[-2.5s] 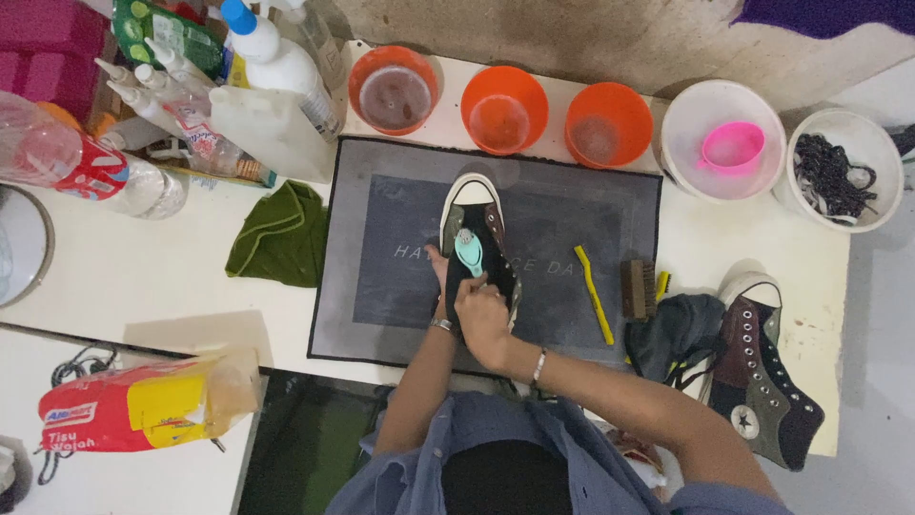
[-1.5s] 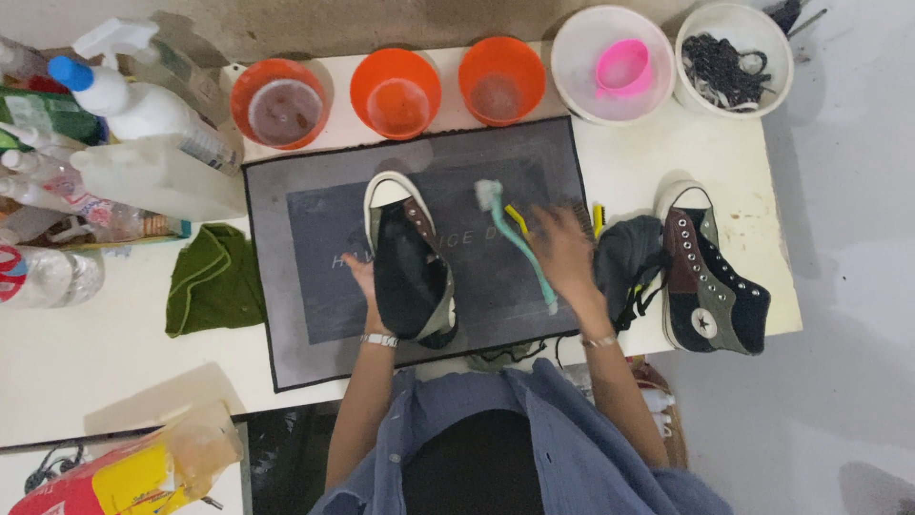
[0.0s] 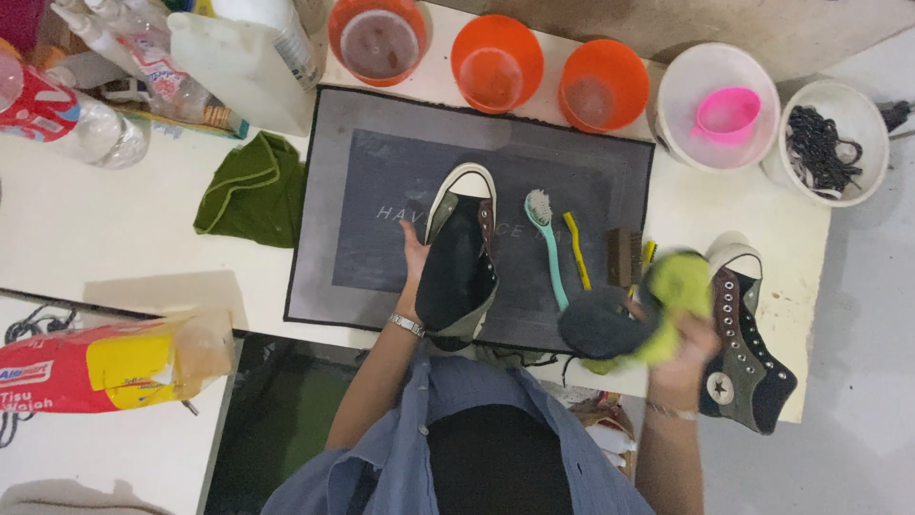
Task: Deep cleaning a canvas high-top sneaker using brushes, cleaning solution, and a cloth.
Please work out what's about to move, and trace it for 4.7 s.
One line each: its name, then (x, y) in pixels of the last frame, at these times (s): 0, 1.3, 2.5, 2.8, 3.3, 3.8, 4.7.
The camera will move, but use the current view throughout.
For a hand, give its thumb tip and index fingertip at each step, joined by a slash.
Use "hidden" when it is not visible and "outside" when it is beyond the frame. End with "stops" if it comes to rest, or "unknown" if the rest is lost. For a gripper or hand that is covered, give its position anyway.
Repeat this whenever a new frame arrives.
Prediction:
patchwork canvas high-top sneaker: (460, 255) (458, 256) (456, 246) (448, 247) (436, 250) (424, 247) (423, 265)
dark grey and lime cloth with strap: (639, 312) (505, 256) (527, 307) (599, 314) (632, 322) (668, 316) (668, 316)
left hand: (394, 221)/(467, 218) (400, 228)/(457, 215) (400, 215)/(445, 210) (385, 225)/(431, 219) (366, 244)/(410, 239) (346, 236)/(397, 233) (362, 258)/(409, 265)
right hand: (679, 313)/(681, 276) (447, 264)/(446, 235) (507, 299)/(480, 329) (648, 308)/(640, 333) (611, 296)/(616, 290) (472, 326)/(468, 271) (642, 277)/(646, 279)

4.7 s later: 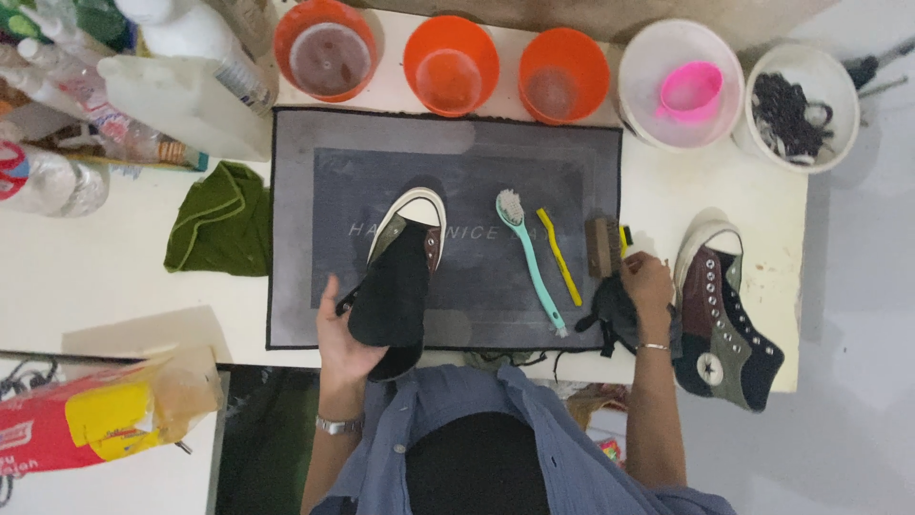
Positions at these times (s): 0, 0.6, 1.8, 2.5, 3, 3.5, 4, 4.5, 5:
patchwork canvas high-top sneaker: (397, 280) (395, 276) (412, 265) (413, 270) (418, 270) (424, 270) (417, 274) stops
small yellow brush: (626, 246) (495, 89) outside outside (484, 48) (486, 236) (477, 272) (437, 300) (423, 310)
left hand: (333, 281)/(384, 281) (363, 298)/(378, 272) (348, 247)/(394, 237) (378, 300)/(397, 287) (360, 275)/(390, 266) (342, 291)/(396, 269) (373, 269)/(404, 252) (383, 261)/(405, 249) (383, 265)/(404, 259)
right hand: (625, 263)/(629, 264) (513, 105)/(495, 83) (447, 10)/outside outside (506, 59)/(498, 27) (479, 224)/(492, 226) (463, 260)/(477, 261) (425, 290)/(439, 290) (419, 300)/(433, 300)

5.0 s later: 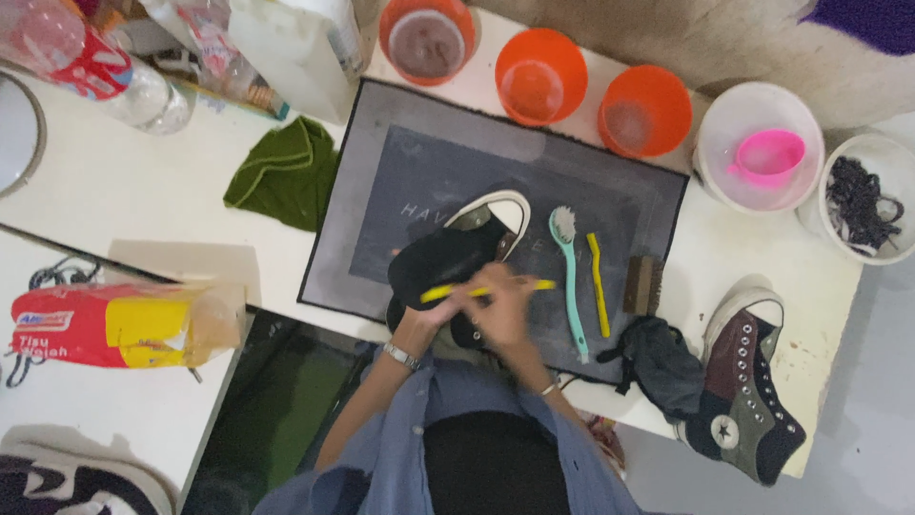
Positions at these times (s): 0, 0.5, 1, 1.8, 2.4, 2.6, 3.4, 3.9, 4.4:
teal long-handled brush: (570, 280) (570, 280) (570, 280) (570, 280) (570, 280) (570, 280) (602, 265) (589, 222) (580, 234)
small yellow brush: (483, 290) (510, 275) (671, 256) (607, 306) (465, 288) (460, 283) (611, 268) (507, 217) (616, 285)
small yellow brush: (598, 285) (598, 285) (598, 285) (598, 285) (598, 285) (598, 285) (601, 267) (604, 256) (601, 252)
dark grey and lime cloth with strap: (661, 363) (661, 363) (661, 363) (569, 328) (494, 257) (493, 263) (626, 294) (550, 238) (574, 285)
left hand: (435, 245)/(456, 243) (450, 236)/(470, 238) (413, 231)/(455, 229) (397, 229)/(472, 231) (397, 223)/(464, 225) (375, 229)/(439, 230) (359, 244)/(417, 243) (367, 242)/(422, 243) (405, 230)/(457, 231)
right hand: (455, 289)/(468, 292) (487, 270)/(502, 276) (649, 258)/(663, 262) (595, 310)/(588, 311) (445, 284)/(442, 272) (452, 290)/(447, 277) (597, 275)/(621, 283) (498, 223)/(508, 213) (594, 291)/(587, 291)

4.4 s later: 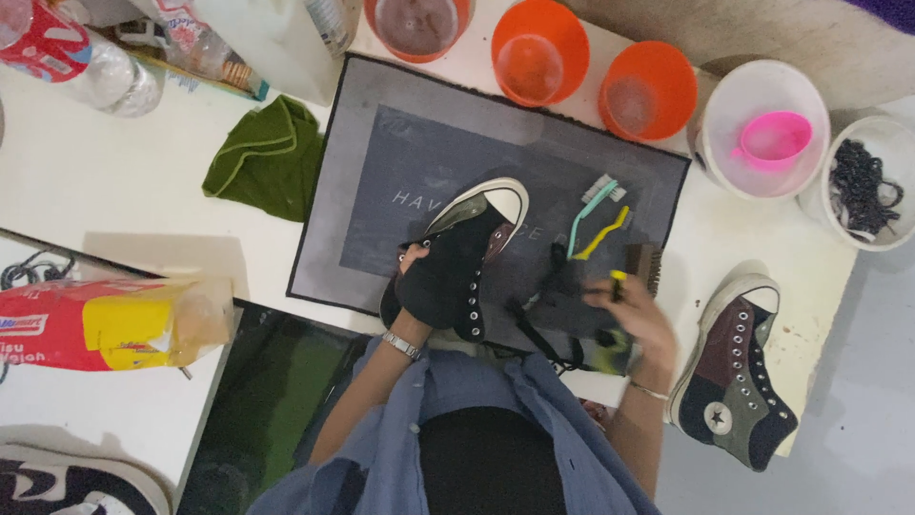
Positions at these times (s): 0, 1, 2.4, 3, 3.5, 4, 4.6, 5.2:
patchwork canvas high-top sneaker: (456, 257) (454, 259) (458, 257) (410, 264) (425, 245) (428, 242) (419, 250) (432, 243)
teal long-handled brush: (580, 222) (580, 222) (580, 222) (626, 205) (564, 87) (650, 31) (559, 206) (517, 341)
small yellow brush: (618, 286) (612, 329) (565, 298) (573, 351) stops
dark grey and lime cloth with strap: (583, 308) (553, 330) (644, 306) stops
left hand: (399, 226)/(453, 225) (414, 221)/(458, 239) (507, 296)/(476, 266) (433, 258)/(424, 238) (446, 232)/(438, 207) (448, 262)/(434, 205) (407, 283)/(407, 211) (436, 266)/(429, 264)
right hand: (594, 288)/(586, 287) (578, 333)/(569, 335) (572, 303)/(565, 287) (617, 237)/(621, 222) (561, 107)/(567, 99) (649, 74)/(646, 48) (575, 223)/(565, 198) (528, 364)/(522, 352)

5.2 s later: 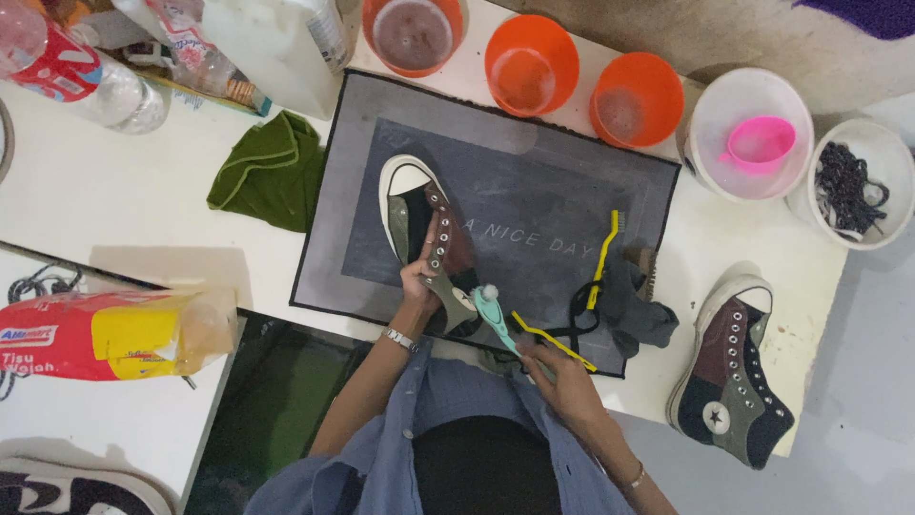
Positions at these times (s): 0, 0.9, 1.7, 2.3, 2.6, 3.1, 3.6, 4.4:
patchwork canvas high-top sneaker: (427, 248) (435, 248) (426, 238) (446, 218) (454, 230) (465, 221) (464, 222) (475, 216)
teal long-handled brush: (508, 333) (492, 299) (469, 256) (490, 245) (494, 244) (499, 242) (502, 282) (515, 277)
left hand: (432, 270)/(425, 267) (422, 249)/(432, 238) (401, 230)/(425, 211) (442, 228)/(458, 196) (408, 202)/(446, 203) (410, 200)/(471, 193) (411, 196)/(485, 190) (473, 190)/(482, 209)
right hand: (522, 361)/(516, 350) (504, 316)/(499, 312) (480, 282)/(482, 278) (495, 270)/(489, 267) (506, 272)/(504, 265) (507, 269)/(506, 267) (512, 312)/(510, 303) (520, 304)/(513, 296)

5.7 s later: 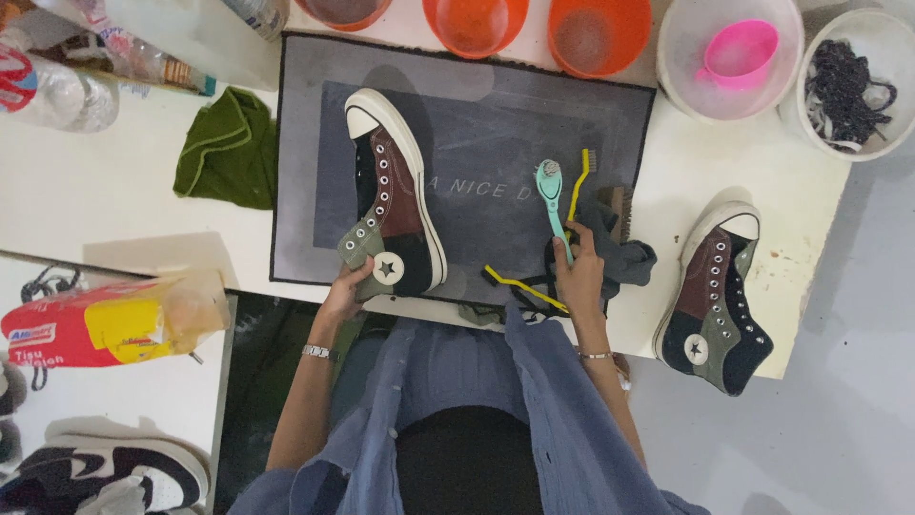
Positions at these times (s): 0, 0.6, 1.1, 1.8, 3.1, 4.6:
dark grey and lime cloth with strap: (615, 250) (617, 223) (669, 253) (681, 261) (544, 225) (468, 166)
left hand: (372, 255)/(372, 242) (371, 261)/(374, 243) (379, 263)/(383, 242) (388, 263)/(395, 242) (393, 254)/(397, 239) (402, 249)/(418, 245)
right hand: (559, 241)/(567, 228) (634, 239)/(646, 210) (704, 264)/(725, 239) (706, 269)/(733, 234) (524, 179)/(538, 201) (431, 169)/(423, 162)

